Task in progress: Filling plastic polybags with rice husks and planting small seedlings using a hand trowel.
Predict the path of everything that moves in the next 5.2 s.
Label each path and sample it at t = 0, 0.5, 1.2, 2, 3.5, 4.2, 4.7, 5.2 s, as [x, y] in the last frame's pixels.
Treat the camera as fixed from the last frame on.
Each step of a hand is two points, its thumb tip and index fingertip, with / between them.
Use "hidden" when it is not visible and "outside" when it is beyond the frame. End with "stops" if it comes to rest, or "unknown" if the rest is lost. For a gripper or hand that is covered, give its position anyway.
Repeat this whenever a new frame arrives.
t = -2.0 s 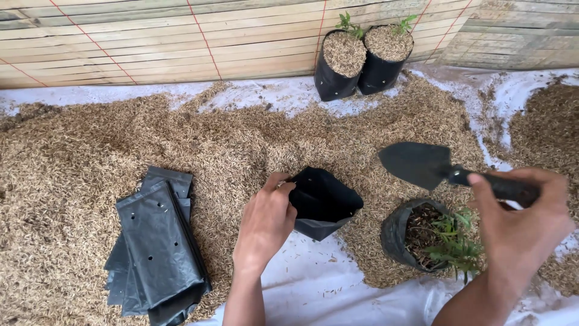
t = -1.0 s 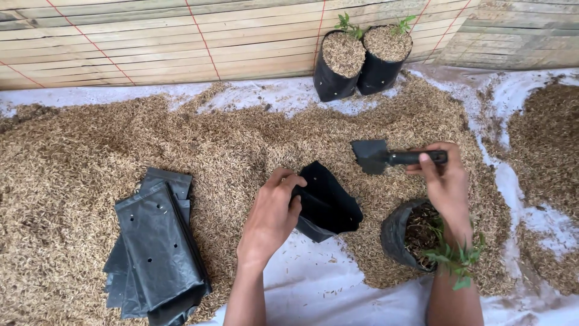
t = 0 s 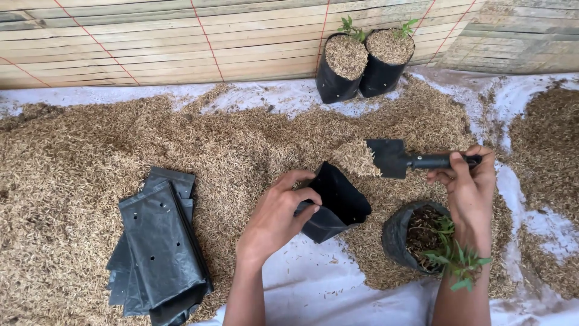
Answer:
black hand trowel: [408, 161] [425, 150] [408, 154] [388, 167] [382, 163] [401, 164] [391, 213] [343, 209]
open black plastic polybag: [331, 203] [329, 205] [329, 205] [332, 204] [330, 205] [331, 205] [321, 215] [319, 218]
left hand: [318, 209]/[320, 204] [313, 210]/[315, 208] [314, 211]/[317, 209] [315, 213]/[319, 206] [309, 213]/[315, 207] [315, 207]/[317, 205] [307, 207]/[308, 201] [282, 217]/[306, 191]
right hand: [455, 157]/[469, 156] [478, 152]/[496, 153] [442, 155]/[452, 154] [430, 161]/[434, 151] [427, 159]/[429, 154] [454, 158]/[460, 156] [441, 233]/[454, 216] [359, 231]/[359, 215]

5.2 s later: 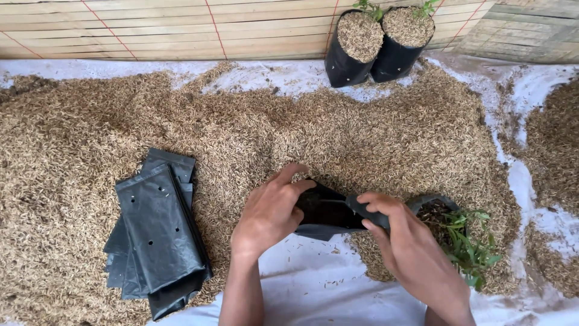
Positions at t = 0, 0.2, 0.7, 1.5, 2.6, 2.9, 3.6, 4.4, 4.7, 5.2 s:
black hand trowel: [353, 204] [350, 208] [379, 213] [357, 207] [364, 209] [361, 208] [381, 209] [395, 165] [392, 169] [385, 165]
open black plastic polybag: [326, 211] [325, 210] [327, 222] [325, 211] [333, 221] [334, 219] [333, 215] [326, 224] [323, 224] [322, 201]
left hand: [287, 208]/[313, 182] [299, 208]/[324, 189] [297, 204]/[293, 208] [310, 192]/[311, 189] [295, 212]/[317, 202] [303, 205]/[313, 209] [288, 212]/[303, 204] [327, 238]/[325, 214] [312, 256]/[325, 229] [324, 219]/[333, 220]
right hand: [368, 227]/[370, 211] [364, 234]/[368, 210] [402, 240]/[411, 226] [370, 233]/[374, 220] [378, 237]/[380, 230] [372, 234]/[378, 228] [414, 224]/[420, 207] [426, 166]/[428, 160] [426, 168]/[426, 162] [421, 159]/[423, 154]

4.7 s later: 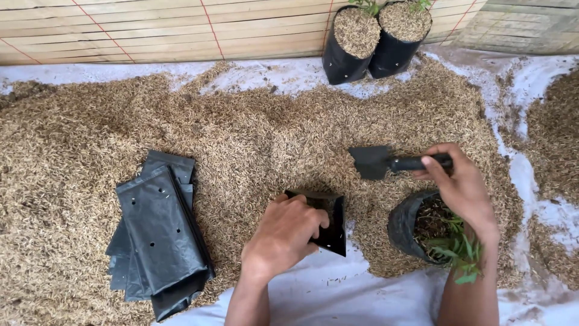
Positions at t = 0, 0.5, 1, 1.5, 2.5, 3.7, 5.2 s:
black hand trowel: [391, 164] [384, 160] [408, 150] [393, 164] [395, 164] [414, 188] [342, 198]
open black plastic polybag: [322, 221] [321, 197] [320, 194] [323, 201] [318, 211] [304, 220] [276, 232]
left hand: [312, 253]/[325, 225] [323, 216]/[332, 217] [323, 211]/[330, 210] [325, 212]/[333, 214] [314, 212]/[313, 176] [272, 201]/[280, 196] [254, 240]/[264, 228]
right hand: [424, 162]/[425, 157] [419, 153]/[421, 149] [465, 143]/[468, 141] [464, 169]/[471, 159] [433, 158]/[435, 156] [486, 201]/[493, 189] [359, 222]/[348, 211]

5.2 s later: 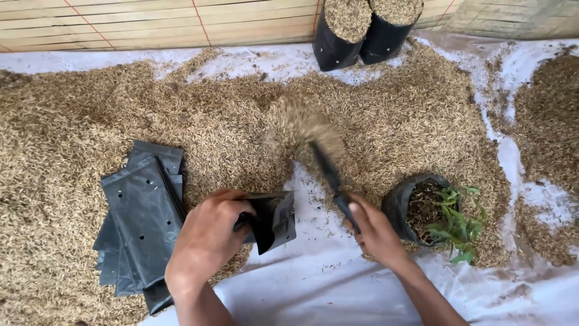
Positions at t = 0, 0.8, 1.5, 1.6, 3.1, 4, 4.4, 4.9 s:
black hand trowel: [335, 184] [336, 182] [327, 218] [328, 187] [401, 125] [401, 112] [363, 147] [331, 183]
open black plastic polybag: [269, 219] [272, 218] [261, 211] [268, 214] [319, 189] [307, 192] stops
left hand: [246, 228]/[257, 216] [251, 227]/[264, 213] [233, 225]/[243, 207] [241, 223]/[250, 210] [313, 191]/[308, 187] [285, 224]/[288, 199] [289, 222]/[294, 218] [289, 221]/[294, 220]
right hand: [352, 207]/[340, 197] [344, 194]/[343, 186] [341, 234]/[335, 212] [335, 208]/[332, 191] [427, 142]/[409, 123] [402, 112]/[418, 107] [368, 147]/[392, 128] [355, 171]/[346, 159]

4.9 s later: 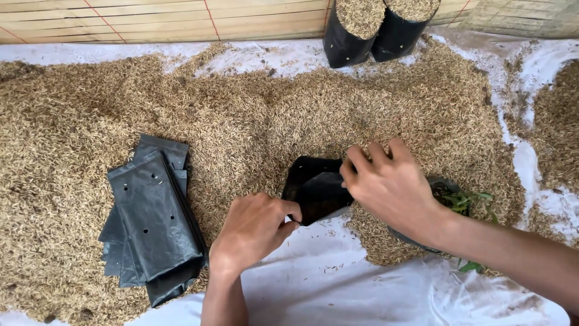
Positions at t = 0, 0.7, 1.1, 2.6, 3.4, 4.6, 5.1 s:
black hand trowel: [338, 184] [337, 175] [337, 172] [340, 200] [351, 190] [405, 150] [396, 119]
open black plastic polybag: [315, 190] [317, 188] [318, 185] [320, 202] [324, 193] [329, 189] [330, 189]
left hand: [294, 221]/[299, 219] [303, 177]/[297, 155] [295, 163]/[296, 164] [290, 178]/[309, 168] [286, 187]/[309, 169] [301, 181]/[307, 159] [309, 182]/[307, 159]
right hand: [364, 172]/[354, 159] [364, 173]/[349, 162] [367, 170]/[351, 160] [374, 212]/[356, 200] [379, 187]/[387, 201] [421, 153]/[424, 139] [404, 133]/[408, 125]

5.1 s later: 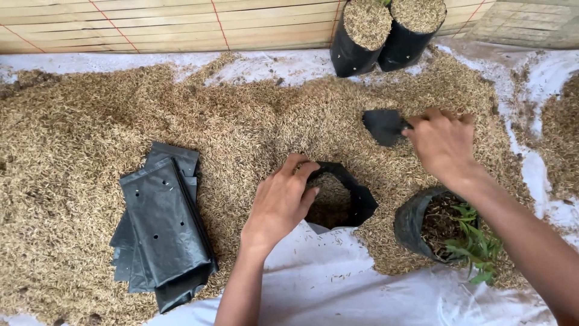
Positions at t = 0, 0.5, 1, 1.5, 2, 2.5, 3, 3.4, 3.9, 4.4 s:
black hand trowel: [403, 128] [394, 127] [403, 134] [382, 118] [404, 80] [397, 92] [365, 64] [356, 83] [399, 84] [360, 74]
left hand: [317, 190]/[315, 167] [318, 230]/[321, 227] [307, 211]/[310, 226] [307, 214]/[311, 216] [301, 212]/[306, 224] [298, 212]/[306, 224] [300, 213]/[305, 225] [300, 212]/[305, 223] [294, 210]/[301, 223] [294, 211]/[301, 223]
right hand: [411, 142]/[415, 134] [396, 131]/[406, 124] [406, 138]/[420, 126] [392, 123]/[399, 99] [410, 85]/[427, 87] [404, 91]/[415, 79] [380, 76]/[388, 62] [384, 97]/[370, 89] [422, 88]/[408, 73] [390, 97]/[379, 85]

